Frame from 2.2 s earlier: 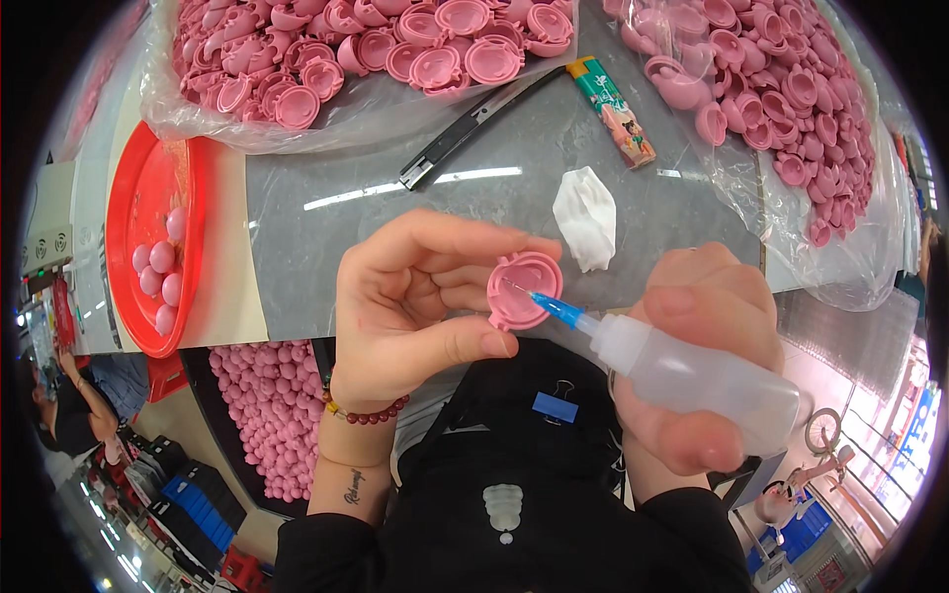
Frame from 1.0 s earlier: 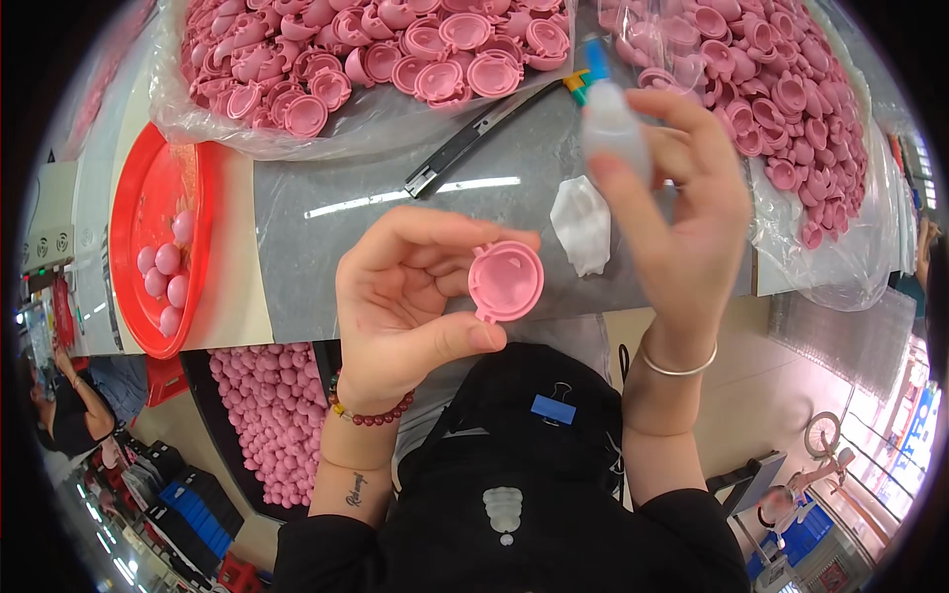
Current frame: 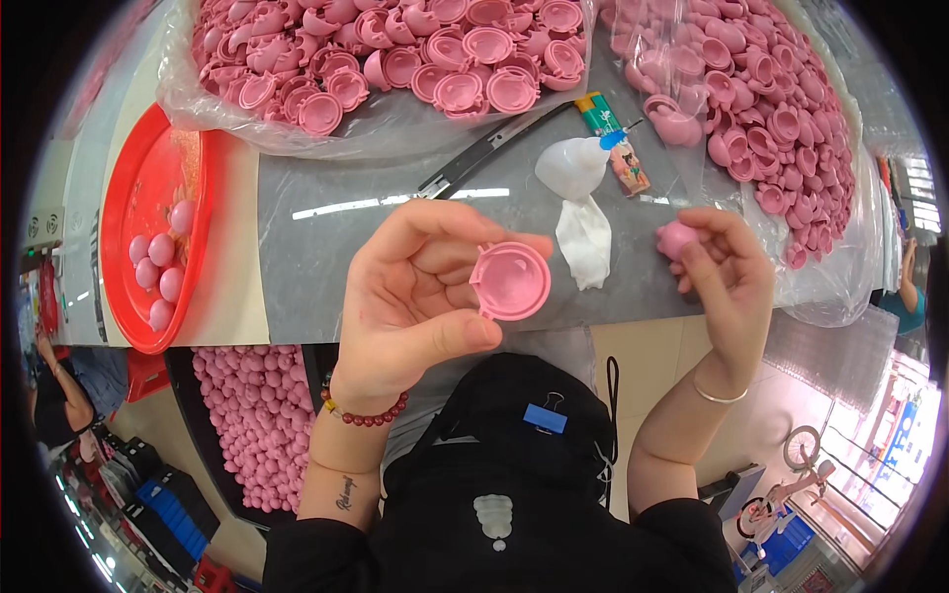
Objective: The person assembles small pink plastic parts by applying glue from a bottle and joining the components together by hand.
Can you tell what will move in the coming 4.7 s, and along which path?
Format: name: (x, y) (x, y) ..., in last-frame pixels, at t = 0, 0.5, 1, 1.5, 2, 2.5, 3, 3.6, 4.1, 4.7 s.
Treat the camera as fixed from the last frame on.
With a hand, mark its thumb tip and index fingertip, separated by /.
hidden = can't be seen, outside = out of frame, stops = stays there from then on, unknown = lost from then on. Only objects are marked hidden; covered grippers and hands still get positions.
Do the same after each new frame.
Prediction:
pink rimmed half-shell: (512, 280) (517, 289) (514, 320) (511, 331) (534, 319) (540, 328) (537, 330) (546, 354) (534, 373) (513, 366)
pink domed cap with ears: (678, 240) (667, 245) (663, 288) (645, 315) (638, 327) (541, 323) (536, 323) (525, 343) (520, 365) (510, 358)
left hand: (498, 339)/(485, 225) (511, 354)/(482, 227) (493, 373)/(491, 246) (480, 377)/(496, 259) (512, 383)/(516, 254) (537, 392)/(542, 282) (538, 400)/(541, 282) (525, 421)/(515, 268) (518, 434)/(536, 269) (520, 421)/(543, 264)
right hand: (694, 244)/(692, 211) (676, 268)/(685, 228) (644, 330)/(690, 247) (614, 387)/(678, 270) (616, 388)/(681, 274) (534, 392)/(596, 278) (539, 410)/(598, 276) (510, 361)/(539, 307) (501, 403)/(530, 324) (499, 408)/(539, 320)

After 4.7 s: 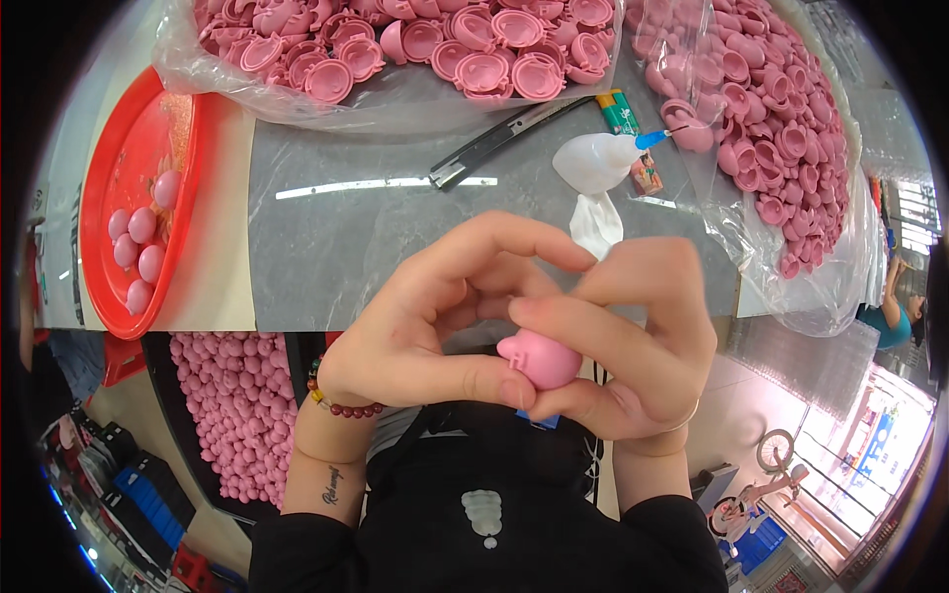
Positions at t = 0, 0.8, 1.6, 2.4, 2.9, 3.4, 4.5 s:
glue bottle with blue nozzle: (596, 162) (596, 162) (596, 162) (596, 162) (596, 162) (596, 157) (713, 304)
crumpled white tissue: (596, 224) (632, 284) (539, 326) (675, 204) stops
pink rimmed half-shell: (535, 363) (538, 329) hidden (564, 332) (567, 350) (137, 230) (128, 197)
pink domed cap with ears: (543, 356) hidden hidden (567, 369) (563, 348) (137, 230) hidden
pink rimmed half-shell: (329, 80) (329, 80) (329, 80) (329, 80) (329, 80) (329, 80) (345, 95)
left hand: (547, 421)/(566, 259) (546, 405)/(534, 283) (559, 332)/(565, 281) (548, 375)/(561, 286) (543, 411)/(569, 319) (123, 239)/(128, 209) (345, 110)/(339, 81)
right hand: (518, 406)/(561, 315) (652, 280)/(664, 275) (572, 353)/(559, 353) (565, 355)/(618, 302) (525, 442)/(565, 307) (593, 185)/(637, 142) (697, 318)/(691, 271)

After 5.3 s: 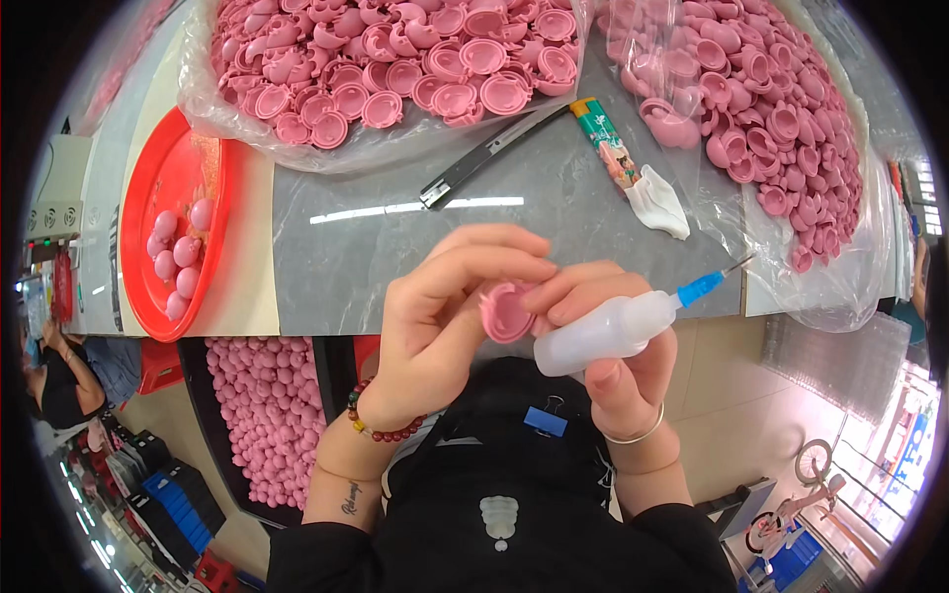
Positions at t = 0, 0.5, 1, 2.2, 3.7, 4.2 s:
glue bottle with blue nozzle: (608, 331) (621, 311) (668, 287) (659, 347) (679, 337) (675, 367)
pink rimmed half-shell: (509, 311) (525, 298) (521, 281) (532, 286) (532, 288) (521, 280)
left hand: (498, 290)/(531, 261) (496, 309)/(526, 262) (526, 341)/(523, 243) (513, 328)/(524, 237) (516, 335)/(524, 242) (508, 335)/(500, 241)
right hand: (588, 371)/(562, 310) (601, 344)/(587, 277) (681, 320)/(637, 241) (672, 495)/(626, 298) (687, 428)/(647, 277) (694, 462)/(644, 314)

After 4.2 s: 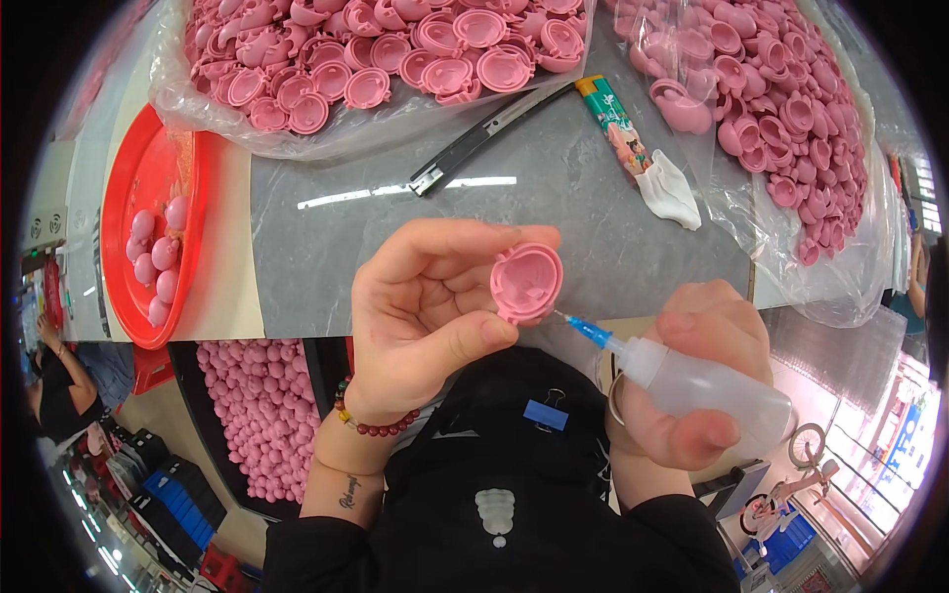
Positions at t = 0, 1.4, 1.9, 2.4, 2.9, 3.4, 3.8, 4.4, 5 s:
glue bottle with blue nozzle: (700, 390) (549, 157) stops
pink rimmed half-shell: (525, 282) (471, 270) (485, 259) (508, 263) (552, 296) (554, 300) (570, 350) (540, 346) (548, 346)
pink domed cap with ears: hidden hidden (765, 210) (679, 231) (577, 300) (574, 301) (578, 343) (547, 342) (551, 342)
left hand: (510, 341)/(500, 236) (442, 304)/(474, 201) (453, 299)/(472, 191) (479, 312)/(488, 200) (547, 335)/(545, 250) (545, 337)/(549, 253) (554, 395)/(543, 257) (536, 419)/(549, 297) (538, 394)/(536, 334)
right hand: (711, 486)/(661, 320) (577, 189)/(609, 129) (763, 219)/(768, 203) (700, 234)/(700, 214) (568, 348)/(601, 259) (546, 338)/(595, 277) (531, 358)/(565, 293) (563, 380)/(568, 310) (580, 380)/(573, 336)

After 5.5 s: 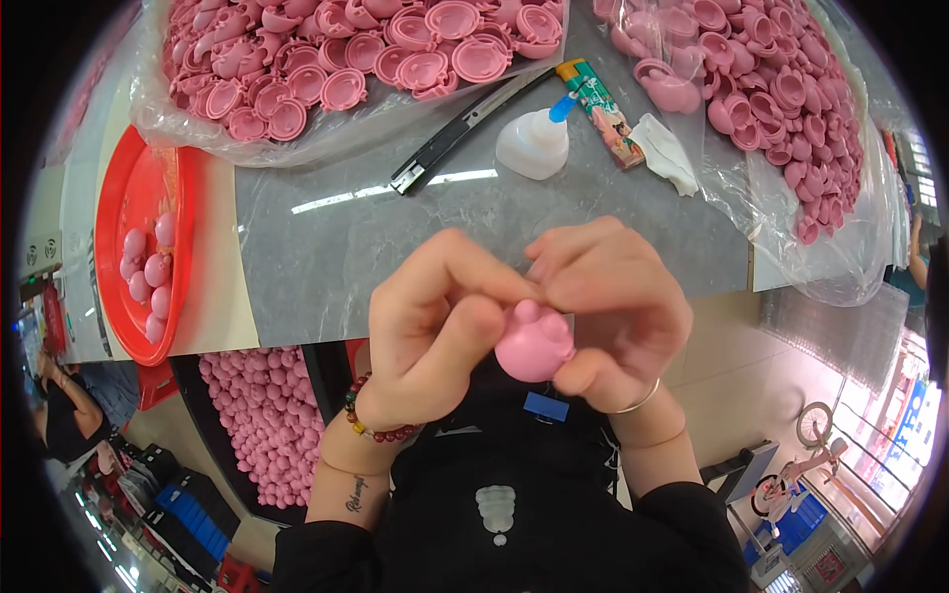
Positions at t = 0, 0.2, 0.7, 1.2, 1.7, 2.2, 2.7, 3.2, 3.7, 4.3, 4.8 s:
glue bottle with blue nozzle: (534, 144) (534, 144) (534, 144) (528, 158) (400, 310) (614, 347) (609, 272) stops
green lighter: (601, 114) (601, 114) (601, 114) (601, 114) (601, 114) (644, 71) (647, 302) (641, 282) stops
pink rimmed half-shell: (534, 347) (536, 321) (484, 281) (144, 280) hidden hidden hidden hidden hidden hidden hidden
left hand: (511, 335)/(521, 302) (502, 275)/(527, 249) (424, 237)/(511, 240) (144, 261)/(132, 241) (386, 327)/(421, 247) (603, 360)/(608, 328) (606, 285)/(600, 265) (609, 285)/(605, 263) stops
right hand: (561, 393)/(557, 313) (557, 359)/(540, 276) (605, 251)/(608, 194) (503, 194)/(546, 138) (566, 189)/(568, 130) (679, 160)/(674, 127) (668, 291)/(639, 299) (657, 273)/(634, 291) (660, 270)/(636, 290) unknown

